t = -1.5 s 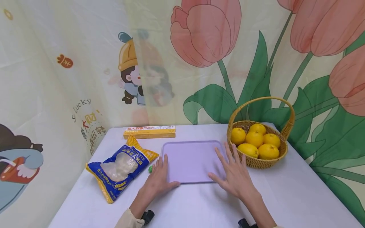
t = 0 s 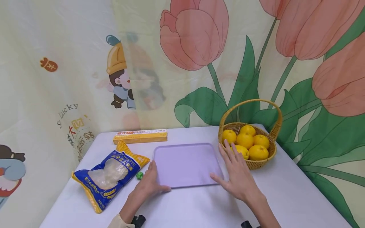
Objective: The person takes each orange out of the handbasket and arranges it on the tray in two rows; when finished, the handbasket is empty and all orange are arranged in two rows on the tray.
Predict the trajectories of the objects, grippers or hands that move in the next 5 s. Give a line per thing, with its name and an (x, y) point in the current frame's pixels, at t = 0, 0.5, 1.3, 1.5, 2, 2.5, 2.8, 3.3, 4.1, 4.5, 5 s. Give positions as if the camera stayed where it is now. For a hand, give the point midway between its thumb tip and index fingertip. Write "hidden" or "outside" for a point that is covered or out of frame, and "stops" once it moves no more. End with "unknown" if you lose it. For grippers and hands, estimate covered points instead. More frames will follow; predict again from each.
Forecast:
orange: (229, 137) (229, 137) (229, 137) (228, 138) (228, 139) (229, 131) (233, 132) (219, 138) (167, 147) (165, 150) (165, 150)
right hand: (214, 159) (233, 133) (227, 133) (227, 135) (227, 136) (230, 127) (236, 127) (221, 133) (165, 142) (162, 146) (163, 146)

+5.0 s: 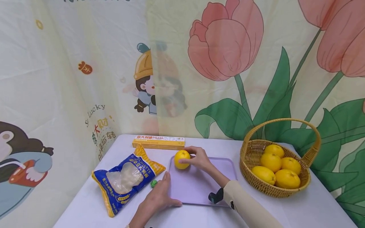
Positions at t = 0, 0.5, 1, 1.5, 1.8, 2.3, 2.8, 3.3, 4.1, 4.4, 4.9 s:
orange: (270, 161) (270, 161) (270, 161) (270, 161) (270, 161) (270, 161) (261, 159) (258, 155) (259, 154) (257, 153) (253, 157)
right hand: (180, 155) (187, 152) (234, 143) (270, 144) (257, 145) (254, 151) (254, 159) (254, 150) (256, 151) (257, 149) (253, 155)

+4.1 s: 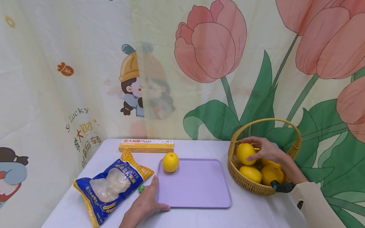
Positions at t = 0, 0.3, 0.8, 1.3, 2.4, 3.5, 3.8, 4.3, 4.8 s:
orange: (246, 153) (245, 152) (241, 156) (216, 156) (194, 162) stops
right hand: (244, 151) (244, 149) (241, 155) (216, 158) (192, 162) (195, 155) (206, 150) (245, 149) (255, 138)

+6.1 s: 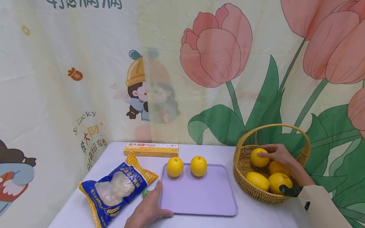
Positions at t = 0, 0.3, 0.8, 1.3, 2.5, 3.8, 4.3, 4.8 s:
orange: (260, 158) (261, 157) (257, 160) (234, 166) (219, 166) stops
right hand: (259, 151) (261, 150) (258, 153) (233, 159) (217, 160) (217, 162) (252, 156) (262, 151)

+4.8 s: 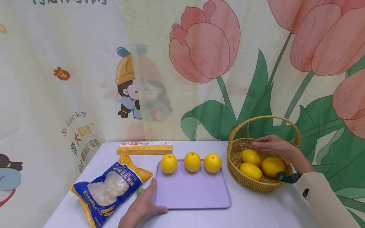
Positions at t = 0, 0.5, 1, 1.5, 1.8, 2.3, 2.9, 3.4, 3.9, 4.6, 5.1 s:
orange: (251, 158) (251, 158) (250, 157) (249, 152) (249, 151) (237, 159) (202, 177) (176, 193) (170, 193) stops
right hand: (253, 145) (246, 152) (245, 153) (246, 147) (248, 146) (237, 155) (200, 176) (174, 189) (167, 190) (168, 190) (181, 182)

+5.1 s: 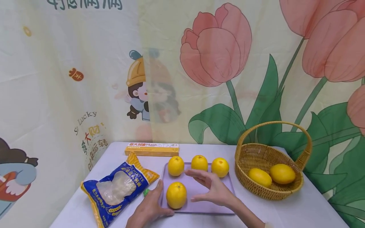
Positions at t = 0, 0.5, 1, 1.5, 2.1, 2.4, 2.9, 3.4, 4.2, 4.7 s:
orange: (260, 177) (260, 177) (260, 177) (260, 177) (259, 178) (259, 178) (256, 177) (252, 167) (230, 178) (209, 185)
right hand: (188, 185) (245, 171) (258, 151) (252, 153) (249, 172) (249, 174) (248, 173) (252, 160) (229, 173) (207, 183)

